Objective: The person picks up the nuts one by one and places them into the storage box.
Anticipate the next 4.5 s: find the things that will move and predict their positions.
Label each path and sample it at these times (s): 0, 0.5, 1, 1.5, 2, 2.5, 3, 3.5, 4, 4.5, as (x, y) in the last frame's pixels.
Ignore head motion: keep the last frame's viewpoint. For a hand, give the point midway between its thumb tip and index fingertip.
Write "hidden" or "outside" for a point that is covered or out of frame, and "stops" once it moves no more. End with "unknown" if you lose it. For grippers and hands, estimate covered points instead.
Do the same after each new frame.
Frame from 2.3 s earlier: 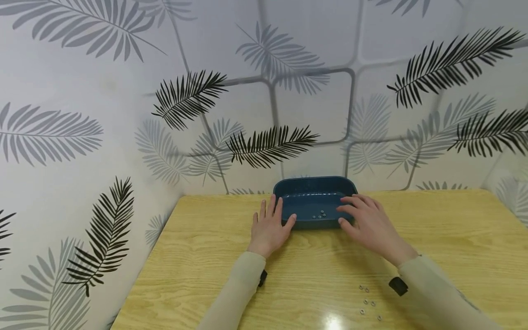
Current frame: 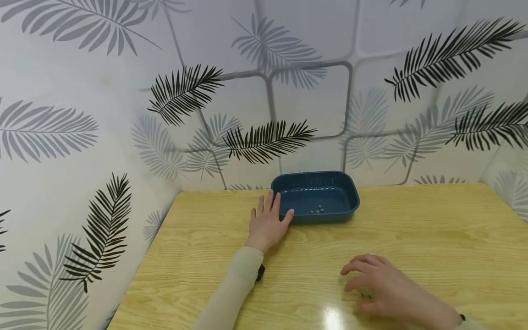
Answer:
small silver hex nut: hidden hidden hidden (357, 304) (359, 303) (358, 295) (355, 278) (351, 257) (348, 238) (345, 220)
right hand: (345, 288) (343, 298) (342, 299) (348, 294) (352, 295) (352, 286) (350, 271) (345, 251) (344, 233) (342, 218)

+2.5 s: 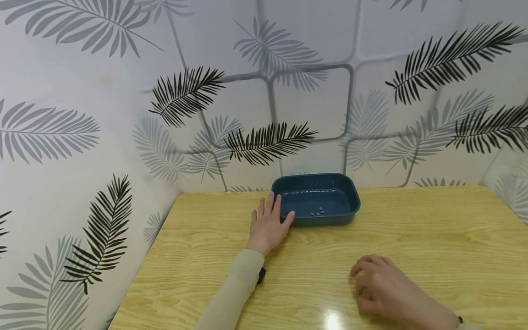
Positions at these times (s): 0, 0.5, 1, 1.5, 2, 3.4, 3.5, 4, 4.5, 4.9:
small silver hex nut: (359, 297) (356, 280) (352, 259) (349, 240) (346, 222) (331, 200) (329, 198) (323, 197) (323, 199) (323, 203)
right hand: (353, 288) (351, 274) (347, 254) (345, 235) (343, 220) (329, 198) (326, 197) (320, 196) (320, 198) (321, 201)

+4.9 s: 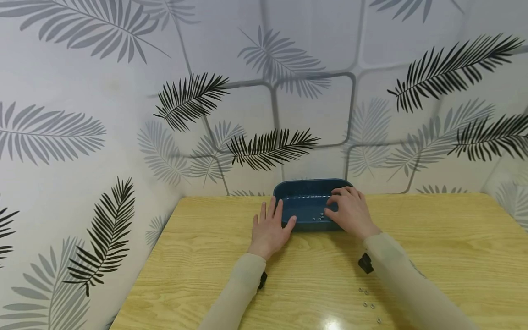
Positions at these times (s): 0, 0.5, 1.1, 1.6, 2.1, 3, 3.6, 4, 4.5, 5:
right hand: (323, 206) (323, 206) (328, 212) (338, 221) (345, 233) (357, 264) (354, 275) (351, 283) (354, 285) (355, 285)

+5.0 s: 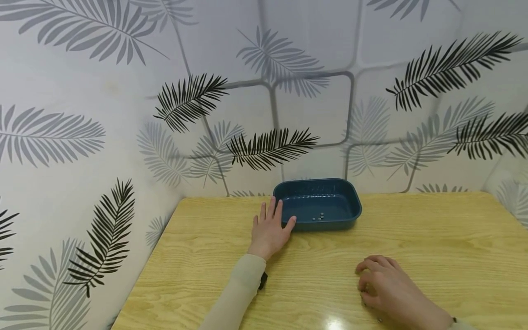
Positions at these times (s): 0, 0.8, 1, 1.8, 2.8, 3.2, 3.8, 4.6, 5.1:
small silver hex nut: (361, 291) (361, 276) (359, 267) (349, 235) (334, 211) (328, 207) (323, 206) hidden hidden
right hand: (355, 284) (356, 268) (354, 260) (345, 231) (331, 209) (324, 205) (320, 203) (322, 210) (328, 215)

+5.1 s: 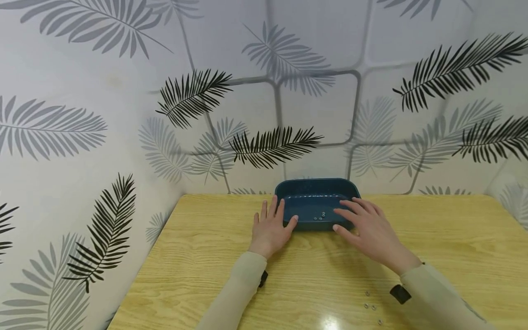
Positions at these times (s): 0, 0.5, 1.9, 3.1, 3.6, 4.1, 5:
small silver hex nut: (380, 322) (380, 322) (380, 322) hidden (380, 320) (381, 317) (369, 298)
right hand: (330, 216) (340, 221) (362, 264) (363, 307) (366, 308) (369, 308) (362, 290)

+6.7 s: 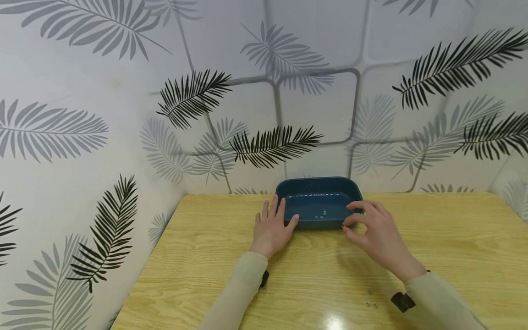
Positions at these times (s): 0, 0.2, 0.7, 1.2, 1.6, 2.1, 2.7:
small silver hex nut: (344, 226) (340, 223) (337, 217) (334, 209) (333, 206) (329, 205) (327, 207)
right hand: (340, 224) (338, 221) (334, 215) (331, 208) (329, 204) (325, 203) (324, 204)

